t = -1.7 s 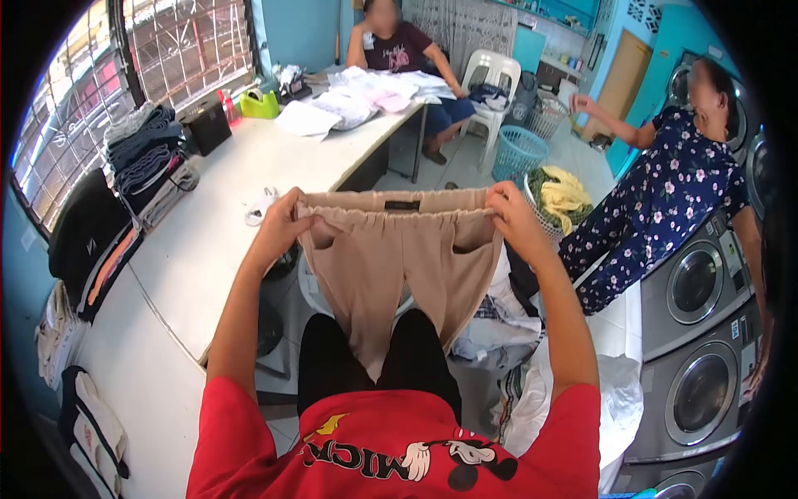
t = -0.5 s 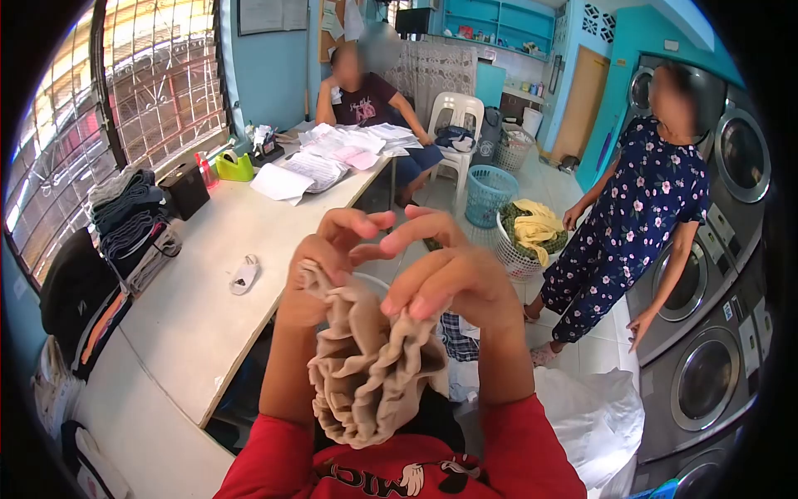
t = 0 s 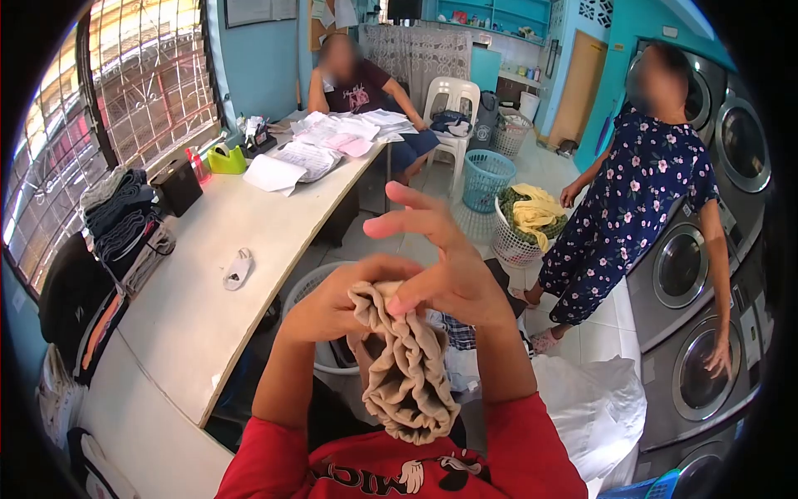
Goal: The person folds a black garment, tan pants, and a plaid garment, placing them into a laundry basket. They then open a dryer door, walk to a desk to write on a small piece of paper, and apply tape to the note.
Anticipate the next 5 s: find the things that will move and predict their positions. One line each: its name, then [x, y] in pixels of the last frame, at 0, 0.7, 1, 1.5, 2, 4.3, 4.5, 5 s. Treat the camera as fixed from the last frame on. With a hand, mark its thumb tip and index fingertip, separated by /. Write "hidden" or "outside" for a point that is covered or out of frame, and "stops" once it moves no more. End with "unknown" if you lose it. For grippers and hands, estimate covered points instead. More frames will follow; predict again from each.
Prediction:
tan pants: [401, 359] [375, 330] [372, 329] [354, 328] [333, 323] hidden [416, 316] [424, 383]
left hand: [397, 327]/[409, 283] [354, 289]/[341, 258] [343, 287]/[329, 256] [317, 285]/[301, 255] [282, 275]/[266, 244] unknown
right hand: [392, 308]/[396, 306] [431, 380]/[418, 387] [415, 383]/[405, 383] [408, 375]/[394, 369] [407, 348]/[382, 342] unknown

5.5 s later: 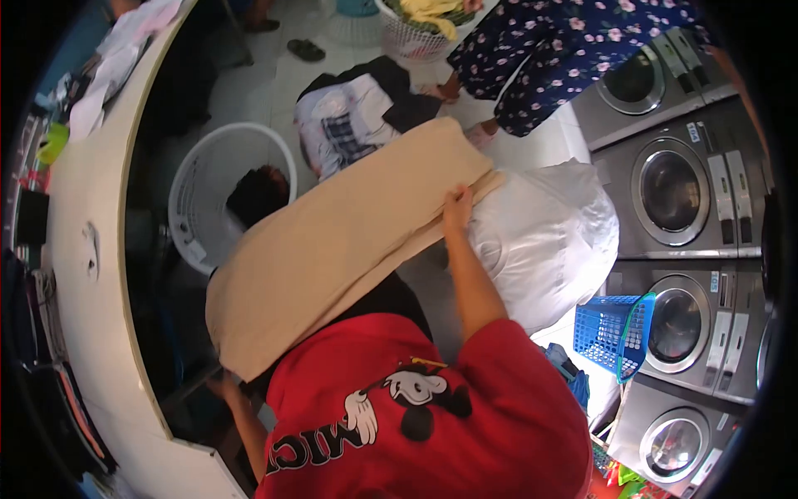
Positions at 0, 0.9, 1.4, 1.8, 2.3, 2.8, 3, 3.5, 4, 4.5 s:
tan pants: [343, 243] [334, 250] [345, 238] [328, 253] [330, 263] [281, 297] [262, 314] [289, 292] [294, 288] [259, 271]
left hand: [224, 365]/[214, 367] [302, 353]/[293, 326] [300, 332]/[301, 306] [312, 330]/[315, 301] [412, 318]/[401, 277] [432, 335]/[433, 308] [396, 350]/[397, 326] [238, 325]/[200, 319] [228, 337]/[224, 331] [202, 298]/[179, 290]
right hand: [448, 195]/[459, 186] [482, 189]/[493, 179] [440, 216]/[425, 220] [476, 167]/[476, 161] [501, 137]/[494, 127] [297, 353]/[272, 346] [289, 302]/[276, 290] [377, 236]/[371, 234] [391, 228]/[375, 243] [310, 226]/[303, 204]

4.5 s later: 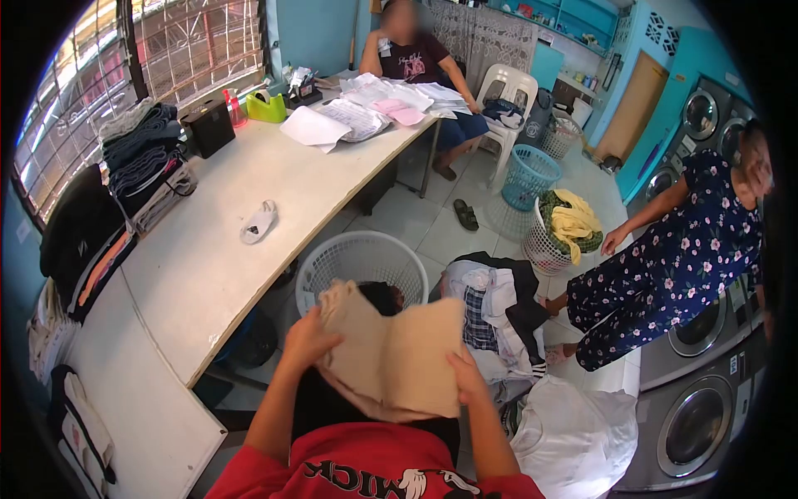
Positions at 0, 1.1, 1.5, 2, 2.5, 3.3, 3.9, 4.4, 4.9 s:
tan pants: [393, 356] [420, 371] stops
left hand: [339, 340]/[322, 320] [434, 402]/[444, 386] [435, 392]/[450, 378] [436, 391]/[448, 376] unknown
right hand: [446, 352]/[445, 337] [434, 399]/[433, 394] stops

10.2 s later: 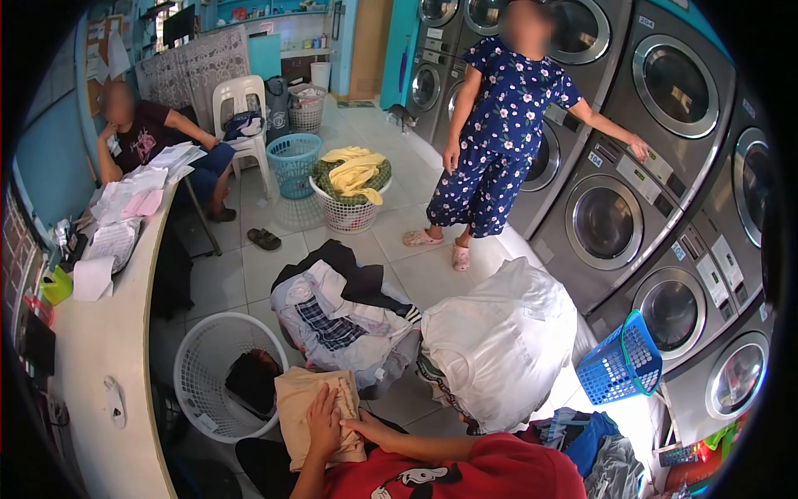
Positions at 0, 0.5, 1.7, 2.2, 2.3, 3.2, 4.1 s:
tan pants: [315, 408] [316, 409] [236, 365] [254, 376] stops
blue plaid garment: [327, 323] [327, 323] [327, 323] [327, 323] [327, 323] [326, 322] [266, 366]
right hand: [342, 421]/[342, 414] [341, 419]/[342, 413] [228, 352]/[221, 341] [232, 380]/[224, 377] [201, 369]/[192, 374] [334, 345]/[334, 338] [243, 343]/[234, 338]

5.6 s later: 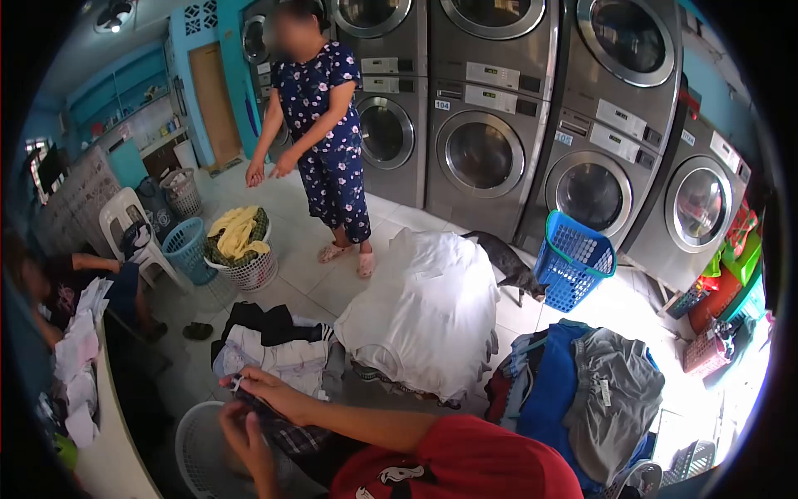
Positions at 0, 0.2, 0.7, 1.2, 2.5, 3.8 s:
blue plaid garment: [284, 424] [284, 440] [266, 438] [339, 408] [250, 424] [262, 439]
left hand: [248, 420]/[233, 407] [241, 422]/[223, 409] [228, 410]/[225, 400] [291, 375]/[293, 374] [155, 428]/[154, 421] [225, 410]/[210, 409]
right hand: [243, 382]/[231, 384] [231, 411]/[223, 421] [239, 407]/[208, 385] [332, 380]/[328, 363] [302, 372]/[297, 364] [225, 409]/[221, 407]

